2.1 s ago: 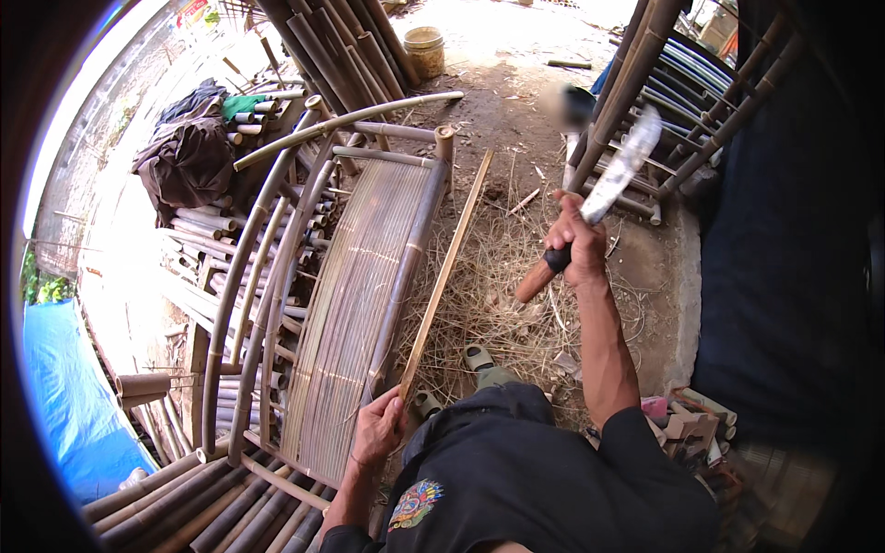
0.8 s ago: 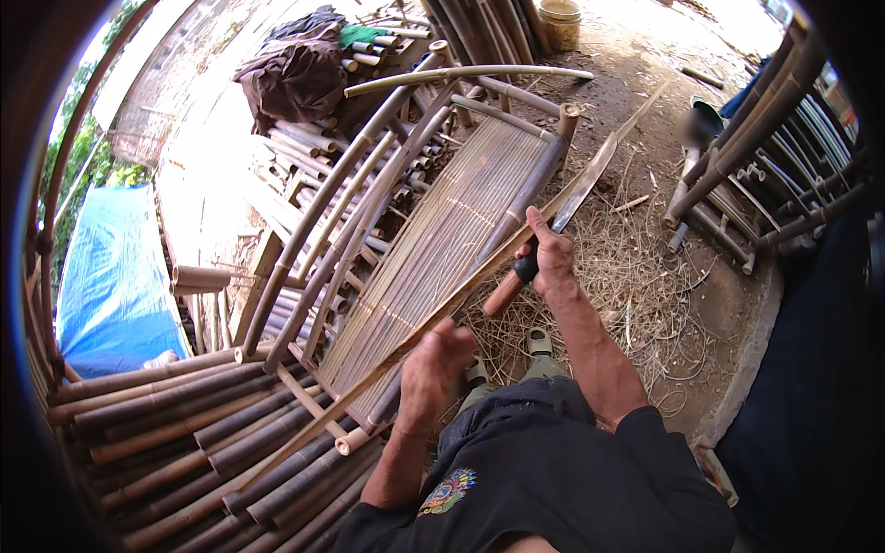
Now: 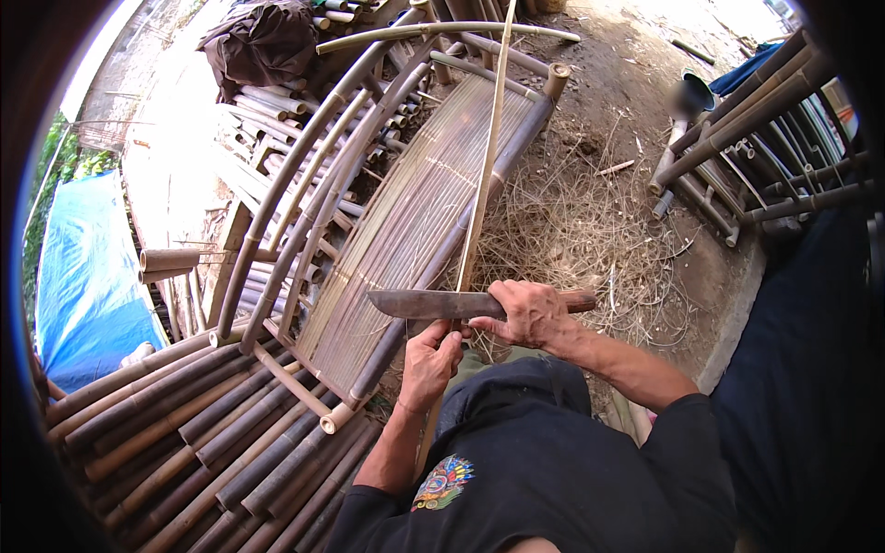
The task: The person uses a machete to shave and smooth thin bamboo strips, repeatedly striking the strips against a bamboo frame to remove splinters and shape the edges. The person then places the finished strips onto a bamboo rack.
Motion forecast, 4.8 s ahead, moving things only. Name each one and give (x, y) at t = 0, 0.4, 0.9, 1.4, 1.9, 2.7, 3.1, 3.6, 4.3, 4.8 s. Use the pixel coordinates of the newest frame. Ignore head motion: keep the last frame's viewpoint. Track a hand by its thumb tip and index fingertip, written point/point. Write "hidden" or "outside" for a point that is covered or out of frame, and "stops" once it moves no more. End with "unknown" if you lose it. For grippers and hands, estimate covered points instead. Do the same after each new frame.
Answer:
machete with wooden handle: (477, 304) (533, 223) (594, 170) (631, 164) (494, 294) (630, 156) (629, 179) (589, 215) (491, 304) (578, 171)
long thin bamboo strip: (466, 276) (502, 264) (522, 247) (542, 238) (486, 264) (555, 247) (562, 241) (511, 279) (475, 273) (509, 271)
left hand: (460, 338)/(467, 318) (444, 411)/(452, 389) (401, 457)/(403, 452) (383, 457)/(383, 456) (466, 315)/(482, 315) (409, 453)/(420, 448) (398, 461)/(407, 455) (442, 409)/(465, 413) (469, 321)/(472, 307) (447, 410)/(450, 388)
right hand: (474, 323)/(502, 299) (527, 241)/(555, 233) (590, 184)/(615, 189) (626, 173)/(638, 174) (491, 320)/(519, 301) (631, 181)/(642, 191) (640, 195)/(648, 192) (573, 206)/(562, 213) (484, 327)/(520, 304) (580, 194)/(603, 208)

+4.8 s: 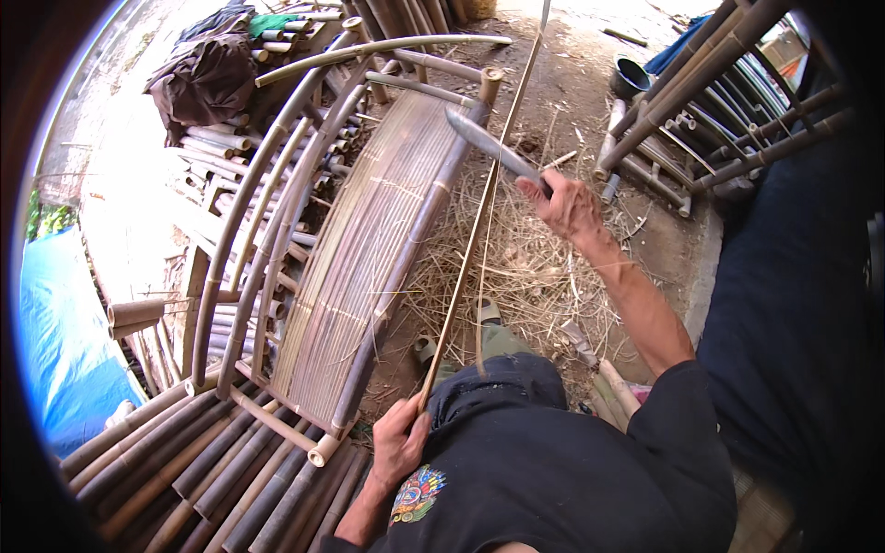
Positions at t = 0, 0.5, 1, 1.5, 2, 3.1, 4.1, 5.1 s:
machete with wooden handle: (517, 163) (572, 112) (444, 298) (473, 219) (541, 119) (450, 260) (578, 131) (467, 270)
long thin bamboo strip: (463, 270) (493, 228) (424, 262) (431, 268) (467, 229) (459, 217) (488, 239) (454, 249)
left hand: (426, 416)/(425, 394) (392, 449)/(390, 438) (418, 310)/(429, 314) (416, 375)/(420, 347) (388, 462)/(403, 459) (437, 292)/(439, 266) (401, 420)/(413, 401) (451, 292)/(447, 280)
right hand: (521, 184)/(547, 195) (573, 132)/(595, 148) (444, 324)/(475, 299) (476, 241)/(506, 233) (551, 144)/(567, 151) (475, 276)/(499, 235) (587, 158)/(604, 167) (469, 294)/(499, 262)

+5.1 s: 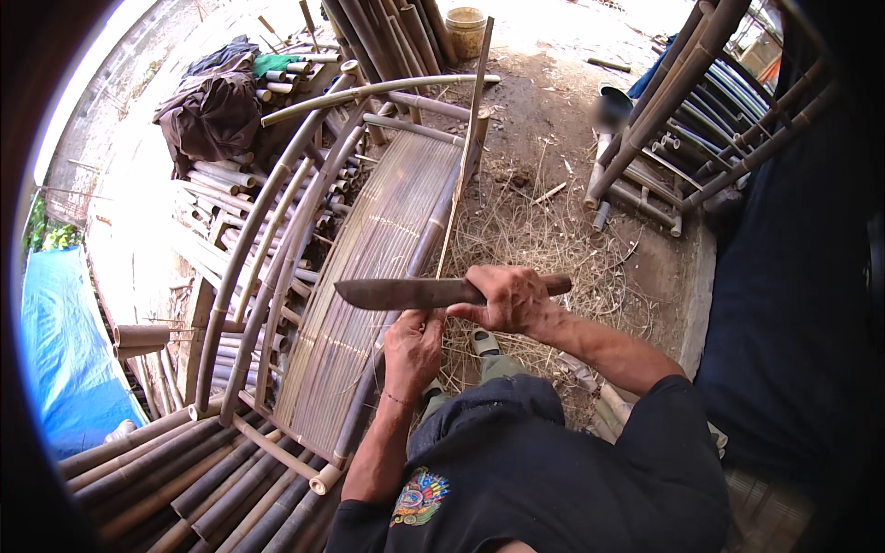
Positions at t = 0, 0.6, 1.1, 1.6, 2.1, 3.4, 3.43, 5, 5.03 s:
machete with wooden handle: (451, 292) (460, 295) (548, 170) (542, 205) (477, 286) (595, 181) (581, 174) (442, 175) (452, 170)
long thin bamboo strip: (440, 274) (444, 307) (479, 308) (488, 308) (459, 301) (435, 276) (435, 274) (354, 256) (357, 257)
left hand: (437, 312)/(434, 303) (441, 345)/(438, 322) (435, 403)/(438, 379) (454, 393)/(478, 376) (459, 316)/(456, 305) (358, 362)/(373, 362) (358, 355)/(374, 359) (298, 321)/(306, 306) (295, 326)/(302, 312)
right hand: (452, 312)/(481, 284) (469, 317)/(489, 291) (549, 188)/(568, 206) (519, 201)/(520, 218) (481, 309)/(505, 283) (594, 169)/(582, 189) (578, 170)/(565, 185) (431, 188)/(467, 203) (438, 185)/(475, 200)

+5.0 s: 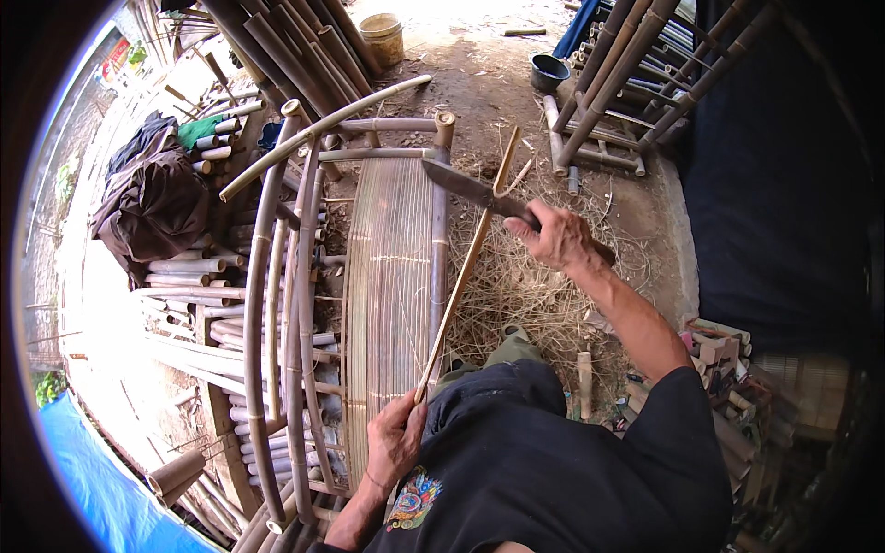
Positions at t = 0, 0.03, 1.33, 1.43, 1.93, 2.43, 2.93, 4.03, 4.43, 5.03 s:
machete with wooden handle: (509, 207) (517, 200) (524, 136) (476, 173) (484, 163) (417, 228) hidden (399, 234) stops
long thin bamboo strip: (448, 318) (450, 319) (443, 286) (435, 282) (452, 271) (374, 293) (385, 321) (491, 303) (499, 278) (477, 336)
left hand: (420, 408)/(418, 390) (418, 415)/(416, 397) (405, 403)/(408, 405) (407, 374)/(409, 377) (412, 347)/(418, 352) (377, 318)/(376, 325) (377, 341)/(383, 365) (468, 381)/(471, 411) (506, 293)/(496, 320) (507, 307)/(496, 323)
right hand: (510, 225)/(537, 228) (516, 221)/(543, 223) (524, 152)/(538, 170) (485, 182)/(505, 192) (478, 168)/(495, 173) (403, 224)/(420, 225) (353, 182)/(369, 193) (532, 134)/(546, 156) (538, 129)/(533, 140) (555, 161)/(547, 171)

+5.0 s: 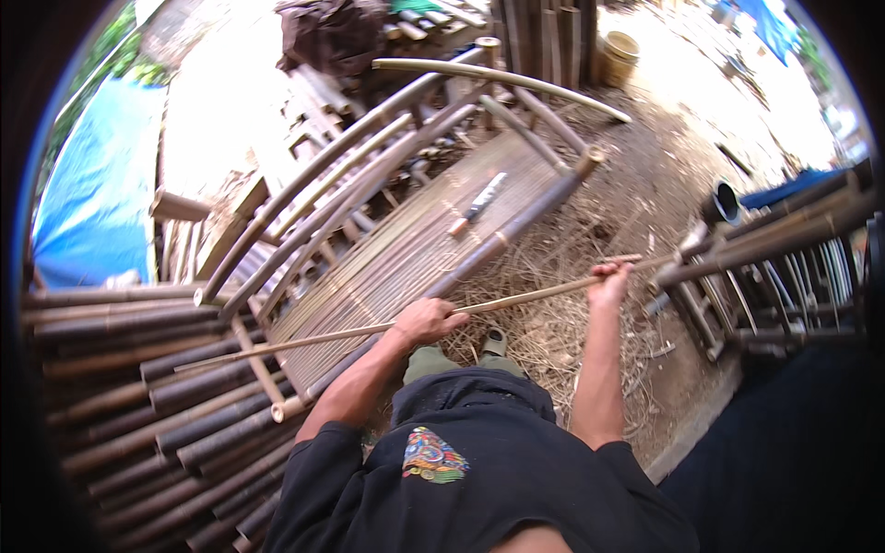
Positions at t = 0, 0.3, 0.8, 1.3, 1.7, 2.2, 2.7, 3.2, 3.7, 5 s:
long thin bamboo strip: (436, 317) (406, 315) (390, 307) (367, 236) (365, 211) (378, 204) (406, 203) (414, 209) (418, 205) (437, 233)
left hand: (468, 317)/(452, 321) (485, 300)/(466, 304) (361, 318)/(346, 326) (337, 265)/(331, 262) (329, 256)/(322, 253) (332, 241)/(328, 240) (348, 229)/(343, 239) (362, 233)/(358, 240) (394, 231)/(384, 220) (421, 191)/(413, 194)
right hand: (633, 261)/(617, 261) (572, 253)/(549, 258) (598, 195)/(574, 210) (502, 114)/(487, 122) (447, 92)/(432, 102) (442, 116)/(451, 117) (446, 157)/(461, 153) (455, 162)/(472, 156) (470, 205)/(487, 204) (549, 255)/(550, 261)

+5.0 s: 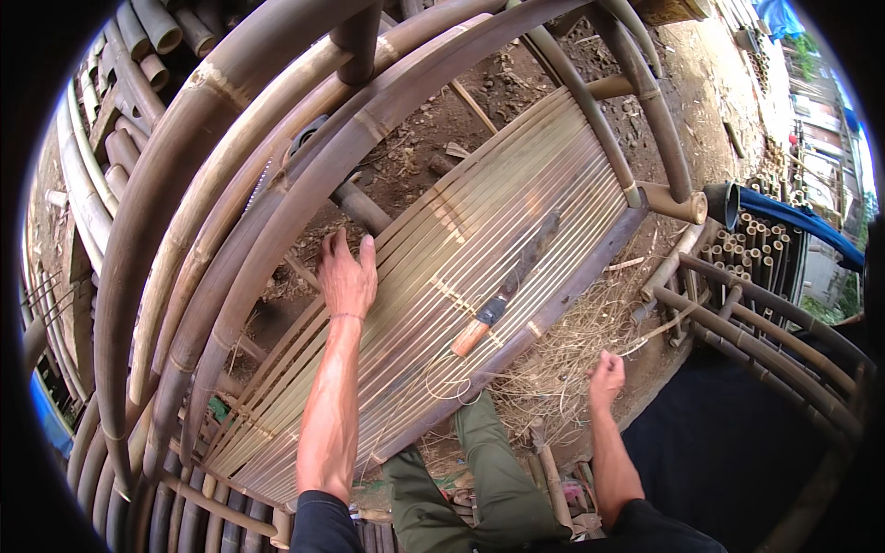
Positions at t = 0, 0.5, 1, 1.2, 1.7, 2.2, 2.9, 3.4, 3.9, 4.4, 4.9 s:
machete with wooden handle: (509, 286) (509, 286) (509, 286) (503, 299) (478, 381) (356, 474) (569, 472) (547, 503) (593, 495) outside (617, 521)
long thin bamboo strip: (376, 242) (412, 231) (366, 282) (342, 289) (342, 289) (342, 289) (342, 289) (342, 289) (342, 289) hidden hidden
greenish split bamboo half-pole: (625, 17) (625, 17) (625, 17) (625, 17) (625, 17) (625, 17) (625, 17) (645, 28) hidden hidden hidden
left hand: (368, 243)/(345, 238) (392, 245)/(374, 252) (393, 250)/(365, 243) (299, 327)/(271, 328) (252, 402)/(248, 400) (265, 415)/(236, 404) unknown
right hand: (601, 356)/(598, 362) (527, 138)/(539, 115) (511, 222)/(543, 212) (477, 307)/(488, 316) (484, 392)/(504, 381) (400, 497)/(414, 475) (546, 489)/(553, 485) (526, 511)/(526, 512) (552, 502)/(567, 484) outside/(605, 540) (585, 516)/(591, 501)

